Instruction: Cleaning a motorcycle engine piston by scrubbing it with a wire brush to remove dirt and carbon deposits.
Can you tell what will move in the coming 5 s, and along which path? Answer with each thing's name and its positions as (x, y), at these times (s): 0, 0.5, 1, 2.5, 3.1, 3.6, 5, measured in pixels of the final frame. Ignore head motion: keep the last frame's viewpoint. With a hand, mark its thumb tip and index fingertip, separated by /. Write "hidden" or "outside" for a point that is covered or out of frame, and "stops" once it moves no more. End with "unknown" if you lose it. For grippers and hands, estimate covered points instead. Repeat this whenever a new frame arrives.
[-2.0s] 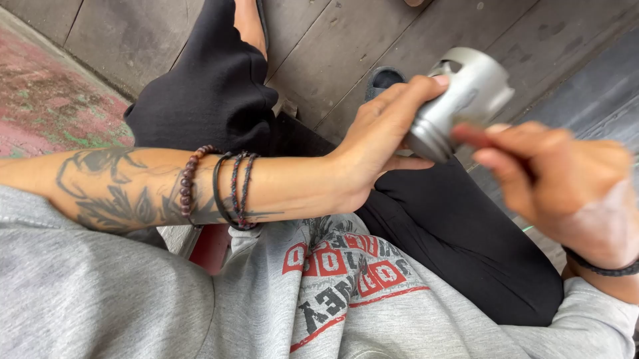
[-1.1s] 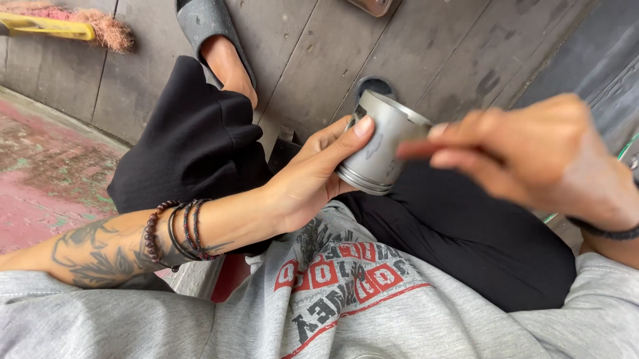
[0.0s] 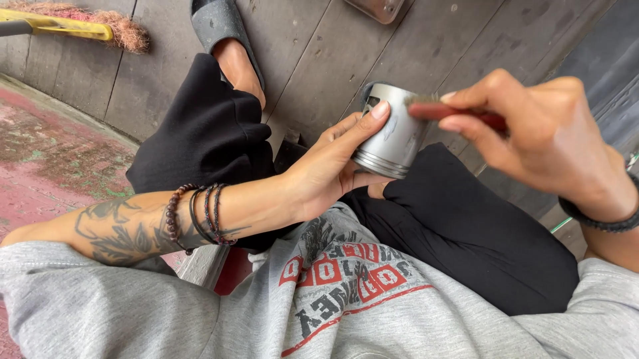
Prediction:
silver engine piston: (390, 132) (391, 139) (397, 131) (401, 156) (395, 152) (402, 158) (396, 153)
red-handled wire brush: (474, 116) (456, 154) (448, 174) (497, 171) (528, 118) (506, 128) (548, 83)
left hand: (375, 110)/(394, 132) (379, 122)/(394, 139) (378, 115)/(396, 134) (389, 142)/(404, 148) (391, 135)/(418, 145) (391, 110)/(420, 148) (389, 105)/(414, 137)
right hand: (453, 118)/(463, 100) (432, 160)/(439, 146) (431, 181)/(434, 167) (439, 190)/(448, 178) (443, 164)/(446, 140) (416, 195)/(425, 174) (427, 144)/(443, 131)

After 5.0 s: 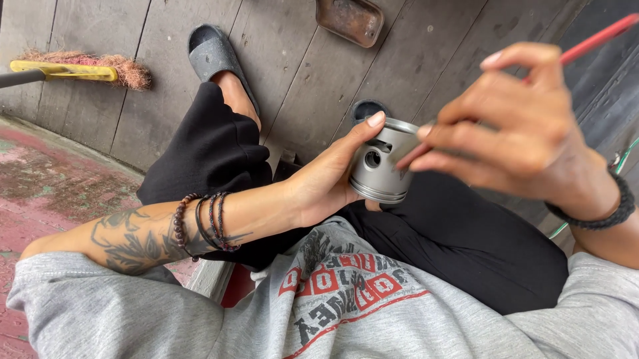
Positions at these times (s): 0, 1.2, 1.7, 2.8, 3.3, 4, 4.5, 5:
silver engine piston: (385, 161) (370, 156) (372, 160) (370, 160) (370, 162) (370, 158) (370, 157) (368, 151)
red-handled wire brush: (514, 88) (465, 142) (460, 160) (438, 188) (437, 186) (461, 134) (463, 132) (448, 166)
left hand: (373, 118)/(403, 145) (345, 96)/(395, 130) (348, 102)/(403, 129) (346, 102)/(408, 131) (347, 104)/(403, 131) (351, 99)/(391, 132) (353, 101)/(391, 131) (346, 100)/(387, 129)
right hand: (413, 151)/(425, 137) (426, 149)/(445, 135) (423, 164)/(439, 153) (413, 207)/(416, 195) (406, 207)/(438, 197) (432, 144)/(464, 136) (429, 149)/(462, 139) (415, 184)/(441, 170)

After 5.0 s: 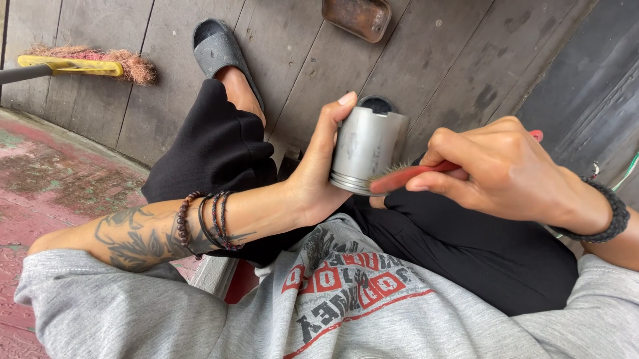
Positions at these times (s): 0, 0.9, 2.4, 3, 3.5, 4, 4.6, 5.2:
silver engine piston: (367, 151) (373, 139) (380, 160) (380, 174) (377, 165) (373, 159) (370, 156) (367, 157)
red-handled wire brush: (449, 166) (449, 160) (468, 151) (463, 166) (453, 179) (453, 167) (461, 143) (453, 165)
left hand: (345, 99)/(387, 128) (350, 95)/(404, 121) (382, 123)/(392, 135) (381, 134)/(405, 155) (372, 125)/(398, 143) (362, 116)/(392, 140) (353, 109)/(382, 136) (349, 109)/(401, 131)
right hand: (415, 184)/(442, 169) (415, 175)/(443, 164) (425, 165)/(446, 158) (419, 182)/(436, 180) (410, 204)/(429, 196) (417, 192)/(408, 187) (422, 163)/(420, 160) (417, 188)/(427, 183)

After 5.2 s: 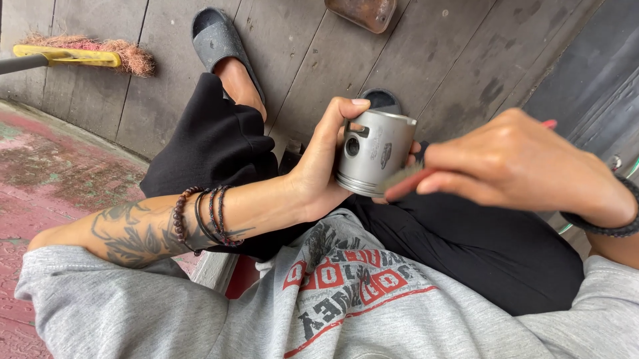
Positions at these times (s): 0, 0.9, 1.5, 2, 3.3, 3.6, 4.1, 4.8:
silver engine piston: (375, 153) (376, 159) (380, 167) (382, 167) (379, 166) (380, 166) (393, 164) (418, 175)
red-handled wire brush: (464, 162) (474, 145) (467, 159) (459, 183) (471, 150) (480, 135) (569, 117) (518, 161)
left hand: (358, 102)/(410, 126) (361, 110)/(387, 141) (363, 118)/(395, 150) (369, 120)/(418, 143) (364, 117)/(418, 138) (366, 113)/(420, 136) (389, 135)/(438, 140) (418, 217)/(454, 131)
right hand: (426, 184)/(437, 180) (438, 172)/(418, 173) (425, 181)/(406, 181) (417, 208)/(441, 197) (436, 169)/(416, 169) (446, 156)/(434, 156) (539, 135)/(509, 121) (494, 180)/(492, 155)

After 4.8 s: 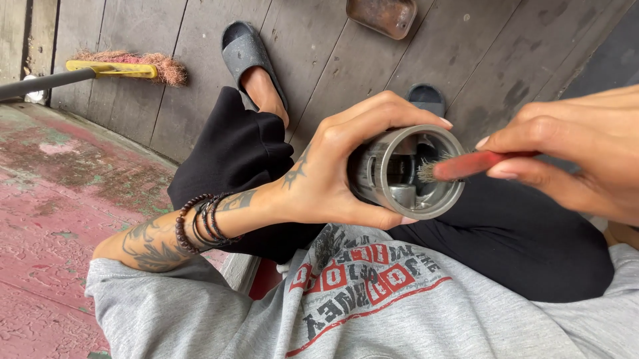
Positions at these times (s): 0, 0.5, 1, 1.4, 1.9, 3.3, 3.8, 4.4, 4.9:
silver engine piston: (407, 172) (400, 182) (393, 173) (391, 174) (390, 212) (389, 164) (391, 163) (384, 165) (393, 158)
red-handled wire brush: (519, 155) (553, 109) (512, 133) (517, 135) (529, 172) (514, 171) (495, 174) (542, 158) (539, 171)
left hand: (411, 213)/(439, 127) (400, 220)/(428, 140) (404, 217)/(412, 131) (405, 219)/(406, 132) (391, 242)/(414, 188) (404, 190)/(407, 129) (407, 195)/(406, 127) (405, 204)/(400, 120) (399, 191)/(418, 104)
right hand: (495, 175)/(491, 149) (551, 129)/(536, 103) (461, 164)/(506, 131) (476, 150)/(527, 123) (535, 165)/(546, 156) (490, 180)/(498, 187) (490, 176)/(474, 174) (544, 175)/(532, 128) (564, 208)/(576, 163)

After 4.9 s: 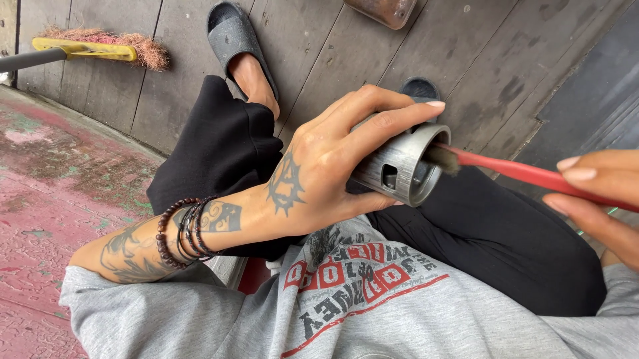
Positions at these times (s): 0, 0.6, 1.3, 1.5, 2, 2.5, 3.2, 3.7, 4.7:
silver engine piston: (401, 163) (405, 165) (402, 158) (396, 161) (396, 165) (399, 178) (402, 173) (409, 173) (406, 165)
red-handled wire brush: (539, 177) (530, 179) (523, 182) (524, 186) (528, 183) (534, 203) (529, 200) (540, 204) (548, 175)
left hand: (404, 195)/(435, 107) (408, 202)/(440, 118) (405, 183)/(435, 111) (399, 189)/(431, 118) (405, 200)/(426, 118) (402, 209)/(427, 129) (388, 203)/(438, 137) (387, 193)/(451, 149) (421, 175)/(452, 135)
right hand: (561, 214)/(578, 171) (546, 213)/(509, 188) (560, 220)/(499, 189) (544, 215)/(499, 191) (617, 235)/(555, 224) (576, 241)/(523, 227) (566, 272)/(515, 206) (621, 305)/(553, 221) (594, 226)/(515, 171)

